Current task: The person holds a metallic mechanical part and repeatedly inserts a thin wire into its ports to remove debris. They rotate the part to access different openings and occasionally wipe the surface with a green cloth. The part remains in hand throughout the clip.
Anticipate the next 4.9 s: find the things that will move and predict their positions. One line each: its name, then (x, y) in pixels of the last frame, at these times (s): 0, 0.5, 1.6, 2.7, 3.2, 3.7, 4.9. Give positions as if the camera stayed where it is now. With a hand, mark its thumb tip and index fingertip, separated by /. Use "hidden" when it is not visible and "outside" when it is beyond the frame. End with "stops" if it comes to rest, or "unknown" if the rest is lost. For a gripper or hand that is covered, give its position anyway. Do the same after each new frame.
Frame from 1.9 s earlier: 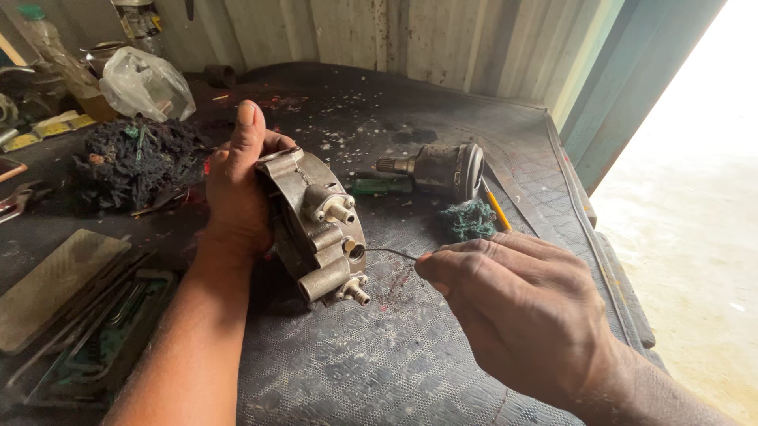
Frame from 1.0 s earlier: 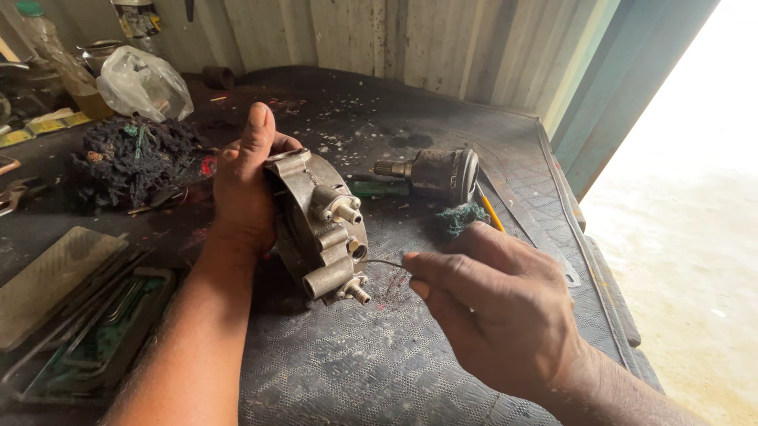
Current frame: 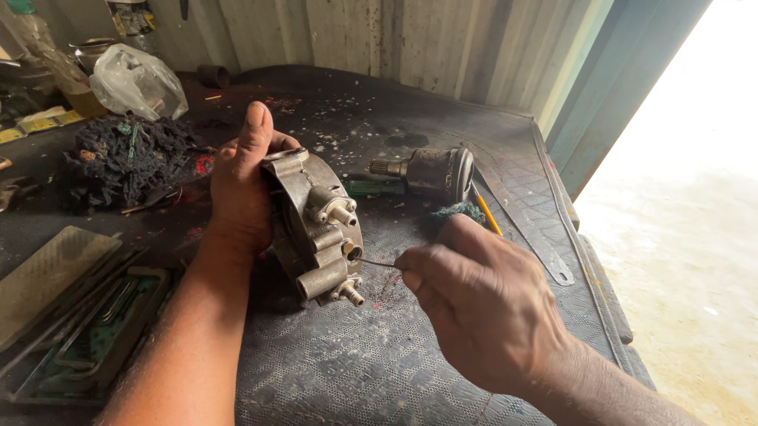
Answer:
thin metal wire: (379, 264) (389, 256) (382, 254) (384, 265) (369, 252) (366, 255) (377, 259)
right hand: (404, 273)/(408, 266) (419, 263)/(407, 243) (418, 266)/(406, 257) (415, 268)/(410, 262) (379, 251)/(388, 253) (383, 270)/(395, 283) (388, 258)/(401, 273)

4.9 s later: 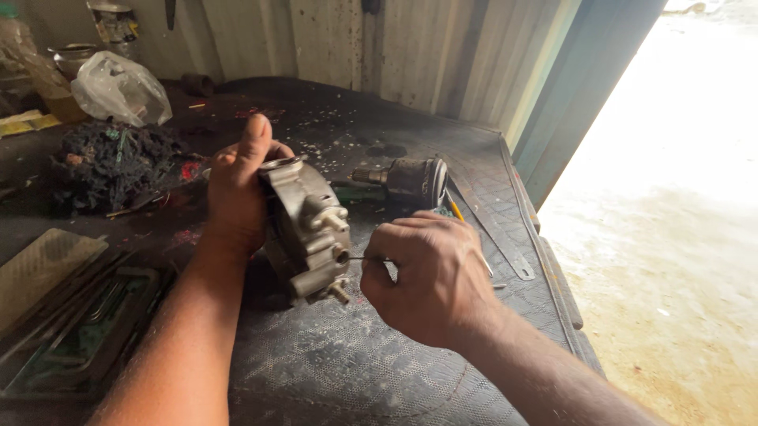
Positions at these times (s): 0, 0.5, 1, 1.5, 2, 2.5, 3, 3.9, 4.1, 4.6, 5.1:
right hand: (371, 257)/(383, 270) (374, 259)/(390, 272) (372, 254)/(372, 257) (370, 264)/(373, 264) (371, 260)/(381, 268) (377, 255)/(386, 276) (367, 256)/(378, 260) (367, 260)/(389, 275) (362, 257)/(364, 270) (372, 264)/(377, 275) (366, 261)/(371, 265)

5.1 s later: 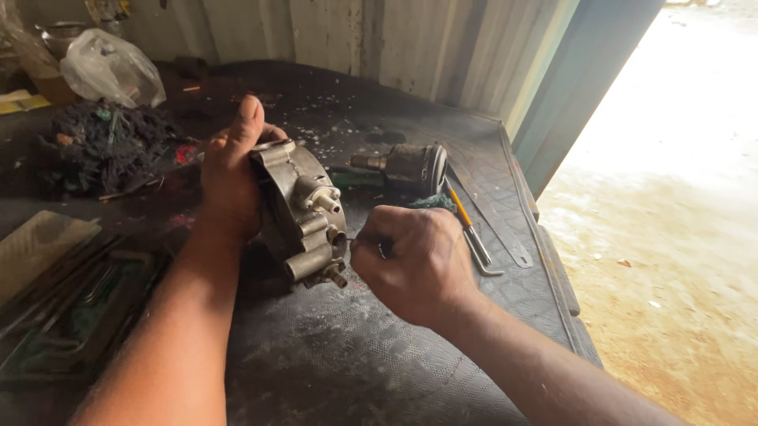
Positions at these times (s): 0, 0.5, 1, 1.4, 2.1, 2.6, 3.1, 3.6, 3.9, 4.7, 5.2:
metal pump housing with ports: (298, 214) (299, 212) (304, 210) (310, 213) (310, 212) (309, 213) (301, 214) (301, 214) (312, 214) stops
thin metal wire: (351, 239) (351, 238) (350, 232) (368, 238) (360, 237) (367, 237) (356, 242) (352, 246) (370, 245) (367, 240) (356, 243)
left hand: (244, 100)/(279, 140) (245, 102)/(280, 145) (251, 104)/(282, 142) (260, 101)/(290, 143) (261, 104)/(288, 144) (257, 101)/(285, 141) (248, 103)/(284, 145) (249, 100)/(286, 144) (263, 103)/(291, 142) (259, 100)/(291, 141) (258, 99)/(292, 141)
right hand: (364, 247)/(370, 252) (362, 242)/(381, 253) (365, 242)/(381, 257) (368, 241)/(378, 247) (370, 245)/(385, 255) (383, 246)/(384, 249) (367, 247)/(366, 258) (366, 251)/(374, 268) (383, 250)/(393, 256) (377, 250)/(378, 251) (362, 247)/(361, 262)

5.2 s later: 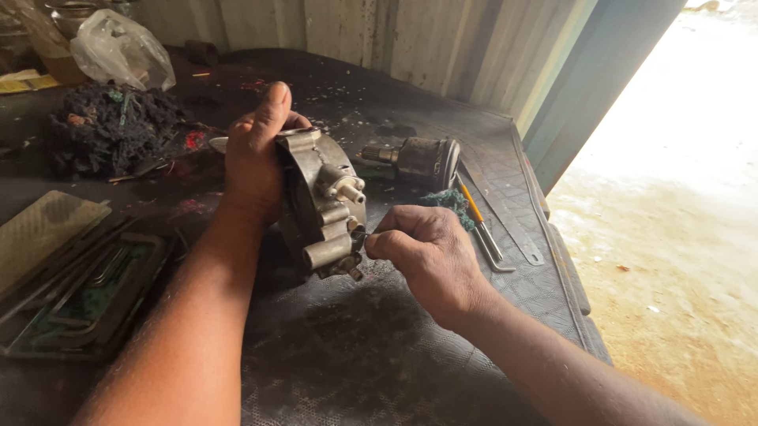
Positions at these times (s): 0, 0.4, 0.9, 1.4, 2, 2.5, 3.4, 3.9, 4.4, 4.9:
thin metal wire: (366, 234) (378, 236) (372, 228) (366, 234) hidden hidden (383, 236) (379, 232) stops
left hand: (272, 86)/(304, 130) (286, 90)/(311, 132) (278, 91)/(304, 131) (278, 87)/(306, 129) (293, 87)/(317, 131) (295, 93)/(315, 136) (275, 95)/(299, 132) (288, 96)/(309, 138) (288, 88)/(313, 136) (282, 95)/(303, 136)
right hand: (372, 238)/(370, 254) (395, 242)/(406, 253) (383, 233)/(394, 246) (375, 237)/(396, 264) (379, 230)/(391, 246) (390, 228)/(410, 254) (412, 238)/(404, 241) (390, 232)/(409, 254) (380, 235)/(377, 250) (396, 238)/(388, 229)

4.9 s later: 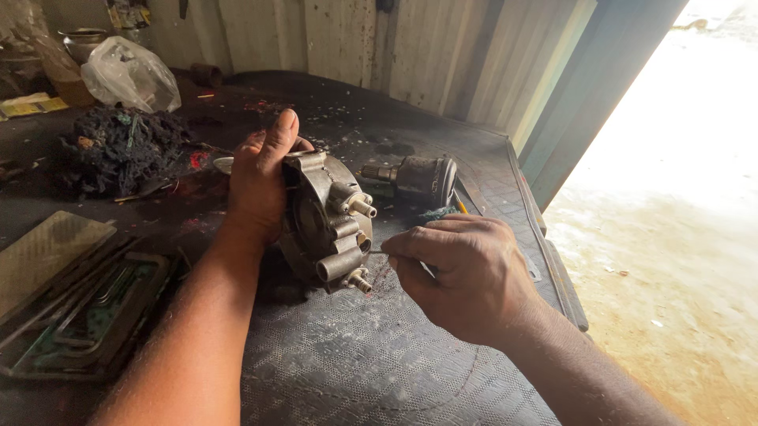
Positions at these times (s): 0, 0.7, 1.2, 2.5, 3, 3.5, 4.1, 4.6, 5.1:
metal pump housing with ports: (327, 221) (329, 221) (315, 223) (300, 233) (302, 234) (322, 236) (353, 238) stops
thin metal wire: (375, 252) (376, 250) (356, 256) (328, 232) (366, 208) (360, 230) (388, 228) (371, 232) hidden
left hand: (284, 117)/(304, 155) (291, 114)/(314, 155) (272, 112)/(303, 153) (247, 133)/(289, 152) (273, 127)/(298, 165) (290, 126)/(312, 165) (338, 131)/(340, 163) (304, 127)/(332, 165) (327, 124)/(343, 169)
right hand: (395, 255)/(387, 247) (393, 264)/(394, 265) (370, 264)/(377, 263) (343, 242)/(343, 246) (395, 227)/(384, 226) (384, 244)/(371, 233) (403, 235)/(400, 235) (388, 243)/(382, 239) (388, 241)/(385, 234)

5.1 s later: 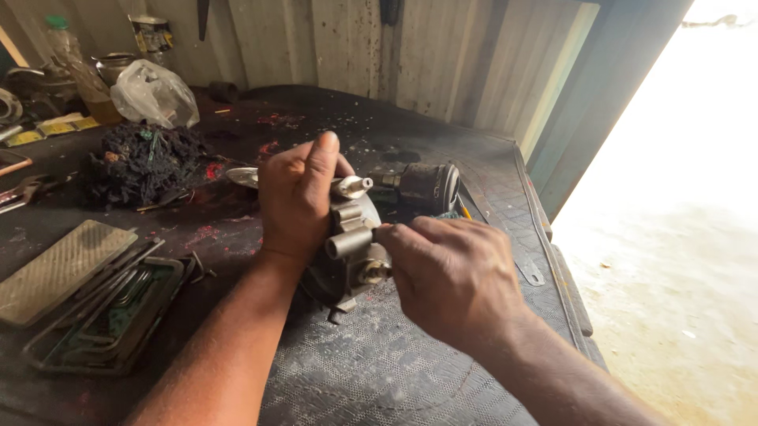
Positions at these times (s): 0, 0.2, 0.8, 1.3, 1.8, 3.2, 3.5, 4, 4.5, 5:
metal pump housing with ports: (351, 245) (362, 252) (370, 257) (327, 249) (307, 245) (317, 247) (323, 249) (320, 247) (324, 251) (327, 248)
thin metal wire: hidden hidden hidden hidden hidden (350, 237) (356, 243) (355, 244) (358, 262) (357, 250)
left hand: (328, 134)/(346, 176) (351, 138)/(362, 176) (367, 141)/(361, 179) (297, 136)/(321, 174) (275, 132)/(312, 171) (287, 135)/(319, 172) (297, 138)/(325, 178) (294, 133)/(325, 173) (319, 143)/(340, 182) (307, 134)/(335, 178)
right hand: (388, 245)/(386, 238) (409, 256)/(404, 256) (416, 252)/(419, 253) (393, 238)/(379, 233) (405, 238)/(403, 236) (363, 254)/(368, 245) (370, 253)/(369, 247) (366, 249)/(370, 248) (382, 271)/(373, 266) (371, 261)/(364, 254)

